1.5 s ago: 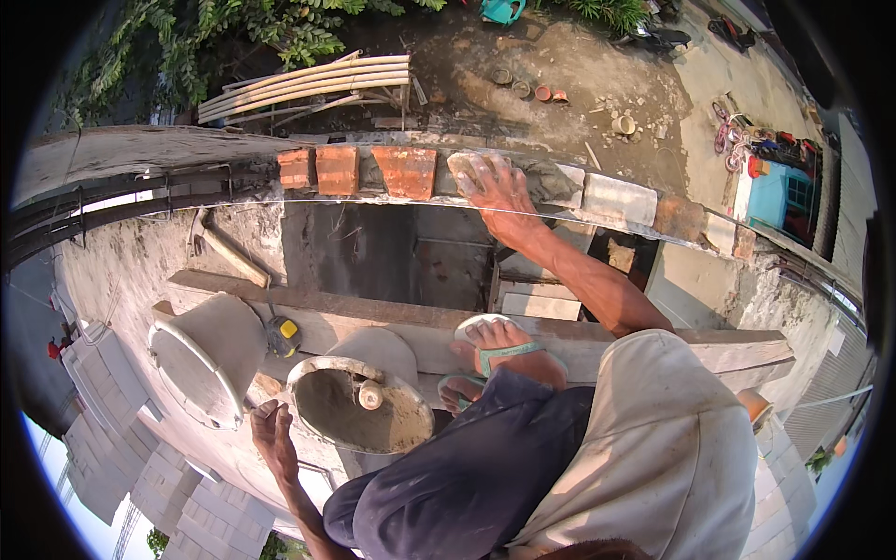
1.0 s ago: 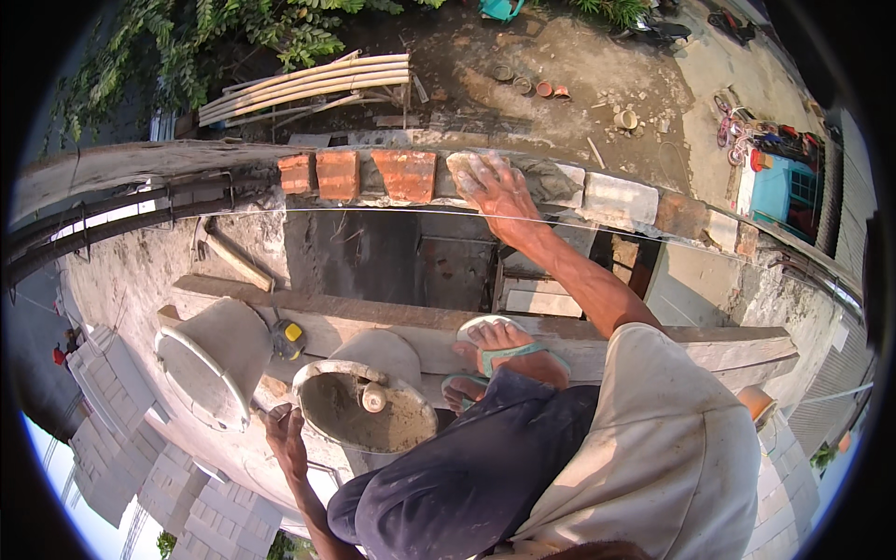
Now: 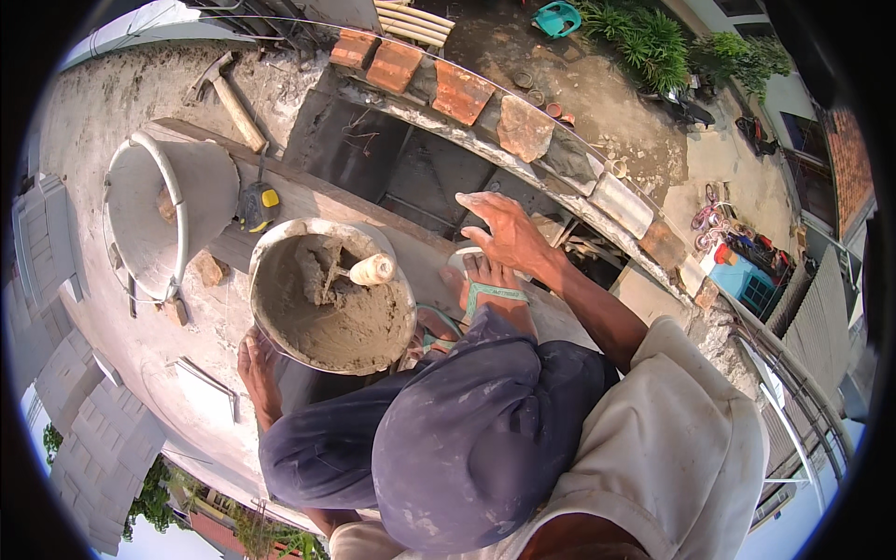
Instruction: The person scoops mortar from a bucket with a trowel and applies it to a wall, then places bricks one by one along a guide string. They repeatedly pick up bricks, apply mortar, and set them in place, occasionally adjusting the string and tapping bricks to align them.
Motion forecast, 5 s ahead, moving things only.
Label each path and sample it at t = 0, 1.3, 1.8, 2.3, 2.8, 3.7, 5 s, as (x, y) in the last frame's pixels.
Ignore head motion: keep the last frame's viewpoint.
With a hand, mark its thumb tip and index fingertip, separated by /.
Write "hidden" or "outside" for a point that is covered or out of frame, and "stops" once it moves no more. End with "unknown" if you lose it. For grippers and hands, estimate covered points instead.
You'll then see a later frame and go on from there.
mortar bucket: (333, 297) (366, 276) (382, 270) (386, 271) (388, 270) (363, 283) (333, 252)
wooden-handled trowel: (350, 273) (329, 221) (403, 262) (425, 297) (412, 250) (535, 231) (393, 247)
left hand: (250, 340)/(257, 327) (270, 291)/(292, 294) (286, 274)/(302, 287) (298, 276)/(308, 285) (299, 280)/(314, 292) (256, 288)/(272, 278) (266, 266)/(276, 283)
right hand: (470, 234)/(464, 196) (412, 218)/(410, 206) (479, 260)/(473, 235) (464, 307)/(462, 284) (469, 287)/(484, 261) (569, 270)/(569, 250) (452, 257)/(455, 236)

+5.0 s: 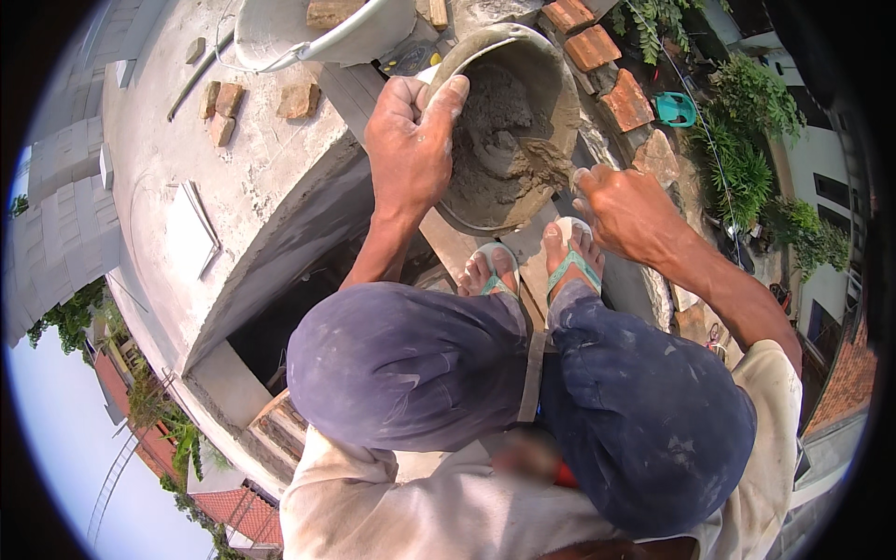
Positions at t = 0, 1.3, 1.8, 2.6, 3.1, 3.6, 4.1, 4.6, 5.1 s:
mortar bucket: (501, 129) (456, 115) (448, 116) (460, 117) (454, 118) (447, 117) (452, 117) (451, 118) (429, 135)
wooden-handled trowel: (549, 165) (692, 296) (693, 275) (666, 269) (658, 268) (670, 283) (652, 241) (657, 248) (623, 160)
left hand: (458, 83)/(439, 110) (342, 84)/(341, 68) (334, 88)/(335, 69) (338, 74)/(343, 67) (336, 80)/(341, 72) (332, 82)/(338, 74) (329, 76)/(345, 73) (332, 82)/(346, 76) (330, 150)/(348, 143)
right hand: (587, 209)/(598, 193) (680, 328)/(687, 325) (687, 297)/(684, 300) (668, 279)/(646, 285) (666, 281)/(645, 290) (672, 290)/(655, 295) (648, 247)/(634, 262) (656, 285)/(668, 282) (648, 229)/(655, 203)

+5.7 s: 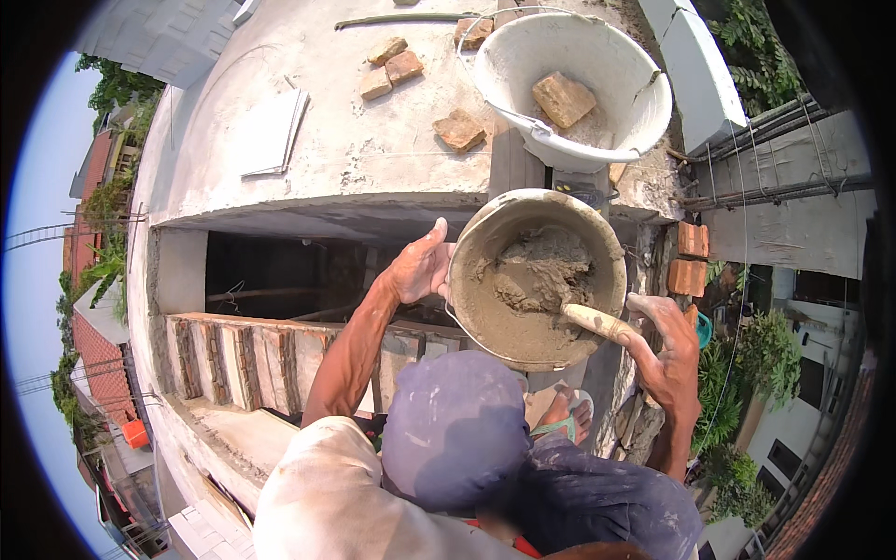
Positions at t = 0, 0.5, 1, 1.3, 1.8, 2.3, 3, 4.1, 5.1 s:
flat tan brick piece: (459, 132) (457, 124) (436, 148) (607, 289) (652, 435) (648, 424) (647, 420) (658, 433) (647, 426)
left hand: (440, 216)/(483, 254) (463, 140)/(441, 111) (397, 135)/(454, 125) (546, 233)/(579, 214) (631, 447)/(654, 369) (588, 390)/(621, 356) (602, 366)/(624, 336) (445, 172)/(442, 187) (557, 92)/(541, 83)
right hand: (626, 335)/(639, 301) (648, 347)/(654, 329) (673, 354)/(688, 311) (579, 363)/(695, 291) (625, 430)/(663, 430) (627, 421)/(662, 418) (629, 427)/(644, 416) (618, 419)/(635, 406) (632, 418)/(644, 404)

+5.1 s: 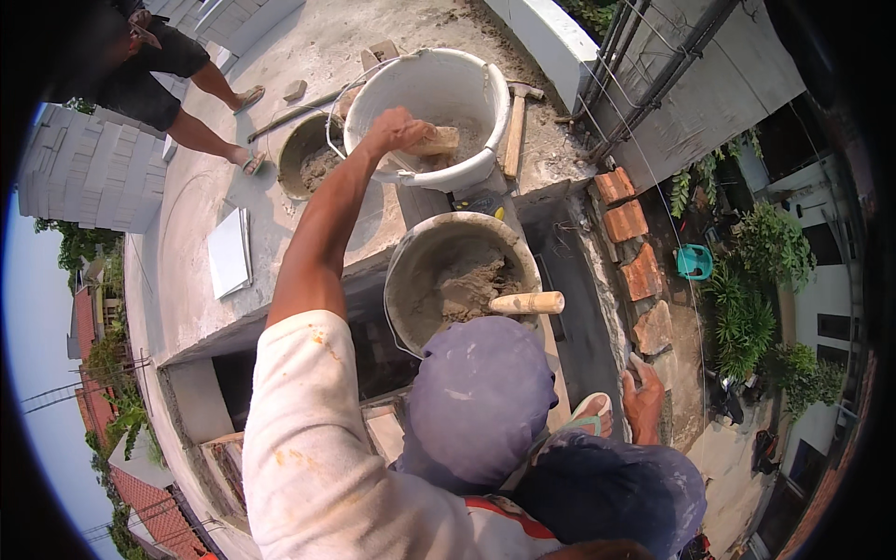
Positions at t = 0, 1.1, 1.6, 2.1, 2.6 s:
thick tan brick piece: (434, 140) (650, 360) (664, 426) (658, 409) (657, 410)
left hand: (431, 131)/(418, 130) (633, 386)/(632, 348) (580, 350)/(601, 312) (567, 338)/(587, 305) (558, 323)/(573, 288)
right hand: (629, 374)/(635, 357) (655, 375)/(653, 338) (661, 411)/(675, 438) (653, 394)/(671, 422) (633, 420)/(666, 406)

